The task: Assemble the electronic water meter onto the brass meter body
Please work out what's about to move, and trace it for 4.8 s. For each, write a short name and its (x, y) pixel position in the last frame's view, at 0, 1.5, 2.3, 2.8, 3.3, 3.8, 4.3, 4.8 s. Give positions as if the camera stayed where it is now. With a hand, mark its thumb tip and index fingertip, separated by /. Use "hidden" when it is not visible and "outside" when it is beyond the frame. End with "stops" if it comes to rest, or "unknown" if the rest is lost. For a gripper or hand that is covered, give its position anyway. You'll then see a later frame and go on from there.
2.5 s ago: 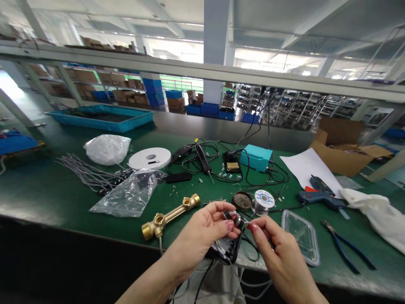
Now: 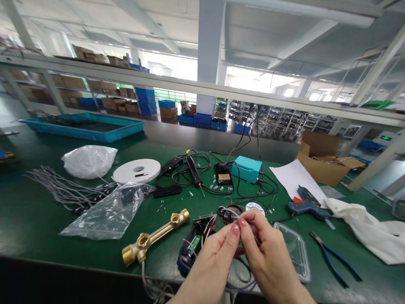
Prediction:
grey sensor cable pair with round transducers: (233, 215) (246, 201) (239, 225) (235, 209) (233, 231) (237, 222) (237, 220) (237, 218)
left hand: (242, 224)/(255, 224) (247, 207)/(249, 213) (237, 199)/(246, 205) (238, 215)/(242, 231) (241, 226)/(233, 252) (237, 224)/(238, 225) (232, 216)/(236, 224) (233, 216)/(237, 219)
right hand: (240, 224)/(237, 229) (242, 213)/(236, 199) (238, 241)/(231, 243) (239, 223)/(237, 216) (245, 255)/(234, 255) (243, 232)/(239, 229) (243, 218)/(240, 214) (234, 216)/(233, 216)

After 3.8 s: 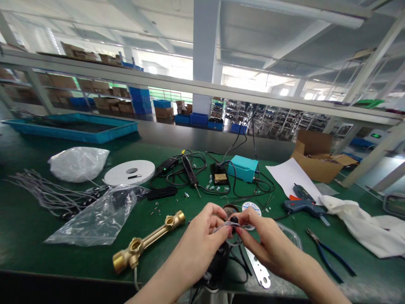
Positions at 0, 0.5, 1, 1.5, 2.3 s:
grey sensor cable pair with round transducers: (232, 223) (233, 221) (232, 219) (228, 216) (234, 217)
left hand: (233, 225)/(234, 226) (227, 217)/(231, 225) (228, 217)/(233, 220) (224, 216)/(227, 217) (232, 217)/(232, 219)
right hand: (239, 233)/(235, 230) (239, 218)/(235, 215) (229, 217)/(229, 216) (232, 214)/(228, 215) (236, 217)/(237, 217)

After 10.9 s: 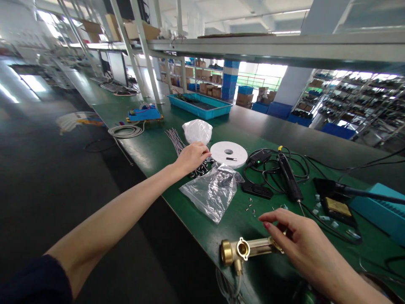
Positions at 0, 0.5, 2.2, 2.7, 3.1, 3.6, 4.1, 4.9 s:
clear plastic zip bag: (213, 192) (213, 185) (214, 181) (218, 195) (218, 195) (219, 184) (220, 182) (217, 192)
black rubber O-ring: hidden hidden hidden (221, 214) (243, 215) (229, 227) (233, 227) (242, 244)
left hand: (215, 158)/(213, 150) (189, 215)/(198, 209) unknown
right hand: (267, 224)/(258, 225) (194, 235)/(201, 212) (227, 205)/(219, 186) (227, 215)/(225, 217) (245, 214)/(244, 217) (236, 227)/(232, 229) (240, 228)/(237, 232) (257, 249)/(252, 249)

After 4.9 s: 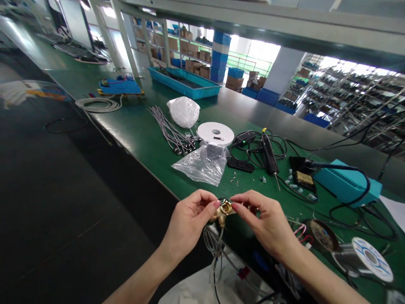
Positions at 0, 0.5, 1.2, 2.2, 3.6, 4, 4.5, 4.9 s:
black rubber O-ring: (223, 201) (214, 194) (211, 197) (232, 199) hidden hidden hidden hidden
left hand: (220, 202)/(218, 205) (213, 197)/(210, 201) (208, 200)/(207, 205) (226, 200)/(227, 205) (229, 213)/(232, 199) stops
right hand: (236, 204)/(232, 204) (236, 208)/(234, 209) (232, 217)/(232, 219) (238, 198)/(236, 199) (257, 204)/(257, 206) (258, 206)/(257, 208) (261, 206)/(257, 208) (263, 210)/(252, 205)

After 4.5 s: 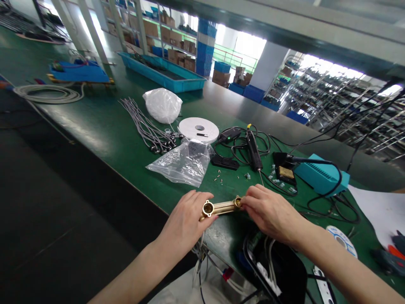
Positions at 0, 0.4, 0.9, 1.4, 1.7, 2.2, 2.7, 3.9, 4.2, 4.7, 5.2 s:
grey sensor cable pair with round transducers: hidden hidden hidden hidden hidden hidden hidden (389, 270) outside hidden hidden
perforated metal plate: (324, 287) (324, 287) (324, 287) (324, 287) (324, 287) (324, 287) (324, 287) (324, 287) (324, 287) (316, 277) outside
left hand: (212, 215)/(214, 201) (213, 215)/(215, 201) (151, 161)/(152, 157) (154, 139)/(150, 143) (153, 135)/(151, 139) (165, 136)/(161, 138) unknown
right hand: (244, 206)/(240, 208) (247, 210)/(236, 205) (247, 214)/(236, 206) (245, 216)/(233, 209) (246, 217)/(235, 213) (243, 218)/(231, 213) (246, 218)/(234, 214) outside/(388, 187) outside unknown

